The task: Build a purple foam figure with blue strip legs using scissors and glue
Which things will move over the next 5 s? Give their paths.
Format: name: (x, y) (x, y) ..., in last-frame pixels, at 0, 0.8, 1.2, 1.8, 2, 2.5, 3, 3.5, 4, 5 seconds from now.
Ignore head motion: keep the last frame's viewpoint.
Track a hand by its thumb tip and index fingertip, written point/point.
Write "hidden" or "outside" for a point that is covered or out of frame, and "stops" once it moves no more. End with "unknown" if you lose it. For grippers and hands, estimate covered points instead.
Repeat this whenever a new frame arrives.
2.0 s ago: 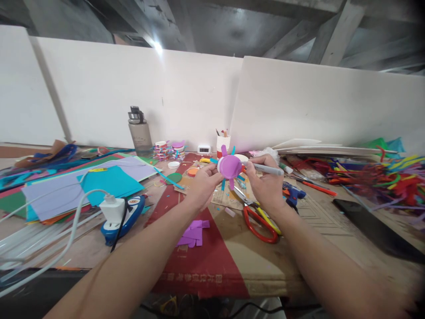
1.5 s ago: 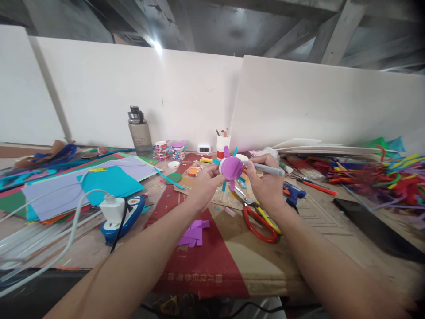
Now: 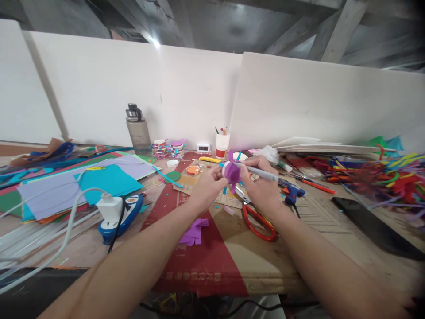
silver marker pen: (260, 173) (260, 168) (256, 170) (255, 171) (255, 170) (254, 171) (253, 171) stops
left hand: (230, 182)/(235, 174) (230, 179)/(225, 172) (225, 178)/(218, 174) (226, 176)/(217, 174) (225, 174)/(219, 173) (226, 176)/(220, 174) (228, 176)/(223, 174) (227, 176)/(221, 175) (228, 176)/(224, 174) (229, 175)/(227, 173)

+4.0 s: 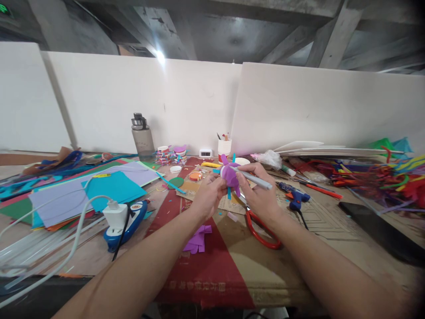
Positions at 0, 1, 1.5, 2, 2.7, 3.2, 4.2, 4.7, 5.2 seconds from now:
silver marker pen: (253, 178) (253, 179) (254, 179) (259, 177) (263, 174) (262, 175) (260, 175) (266, 175) (261, 176)
right hand: (238, 174)/(238, 172) (239, 175)/(240, 177) (240, 174)/(240, 177) (242, 171)/(242, 174) (246, 168)/(246, 170) (245, 170)/(245, 172) (244, 171)/(246, 175) (248, 168)/(249, 172) (244, 172)/(246, 176)

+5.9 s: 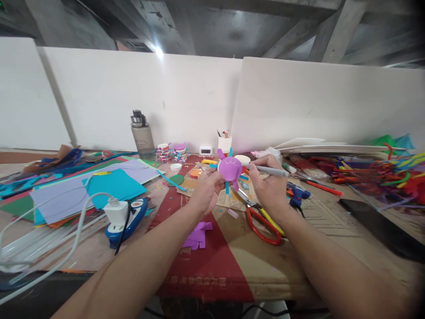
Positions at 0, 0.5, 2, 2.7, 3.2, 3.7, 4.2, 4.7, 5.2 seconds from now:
silver marker pen: (267, 170) (263, 172) (261, 174) (258, 177) (257, 177) (253, 179) stops
left hand: (227, 177)/(220, 175) (227, 176)/(220, 174) (226, 175)/(217, 177) (231, 177)/(229, 177) (231, 178)/(226, 178) (230, 178)/(229, 177) (232, 179)/(231, 178) (229, 176)/(225, 176) (231, 177)/(228, 178)
right hand: (250, 166)/(251, 170) (246, 170)/(248, 174) (244, 171)/(245, 174) (241, 172)/(241, 172) (241, 172)/(241, 173) (238, 175)/(238, 178) stops

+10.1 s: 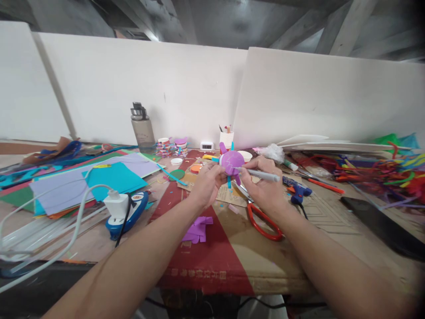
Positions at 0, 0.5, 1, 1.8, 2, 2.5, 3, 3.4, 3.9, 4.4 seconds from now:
silver marker pen: (260, 175) (266, 174) (263, 173) (267, 171) (267, 171) (265, 171) (266, 170) (265, 171) (267, 170) (269, 169)
right hand: (244, 171)/(245, 174) (246, 170)/(249, 175) (245, 170)/(247, 174) (248, 167)/(250, 171) (248, 167)/(250, 170) (247, 167)/(250, 171) (248, 165)/(250, 169) (247, 166)/(249, 172) (249, 166)/(251, 170) (250, 164)/(252, 169)

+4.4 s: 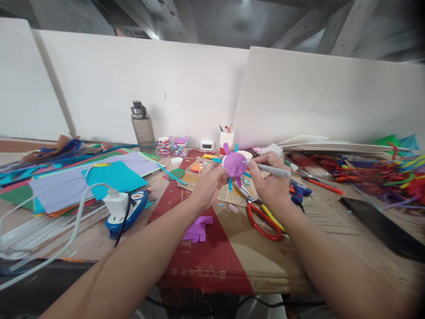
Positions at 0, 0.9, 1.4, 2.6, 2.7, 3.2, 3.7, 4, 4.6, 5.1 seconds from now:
purple foam figure with blue strips: (234, 164) (236, 166) (236, 166) (234, 165) (234, 165) (234, 164) (227, 162) (218, 160) (210, 159) (217, 162)
silver marker pen: (270, 169) (268, 170) (266, 171) (263, 171) (263, 171) (267, 171) (272, 167) (262, 164) (232, 177) (229, 187)
left hand: (232, 170)/(225, 170) (234, 171)/(229, 172) (235, 171)/(232, 170) (233, 170)/(232, 170) (233, 170)/(231, 169) (233, 169)/(230, 169) (223, 167)/(215, 168) (212, 165)/(204, 165) (205, 161)/(199, 160) (212, 163)/(207, 162)
right hand: (250, 164)/(252, 169) (249, 164)/(250, 168) (247, 165)/(248, 169) (246, 167)/(248, 171) (246, 167)/(248, 171) (248, 166)/(250, 171) (253, 160)/(254, 162) (249, 161)/(247, 155) (228, 180)/(227, 169) (230, 169)/(226, 166)

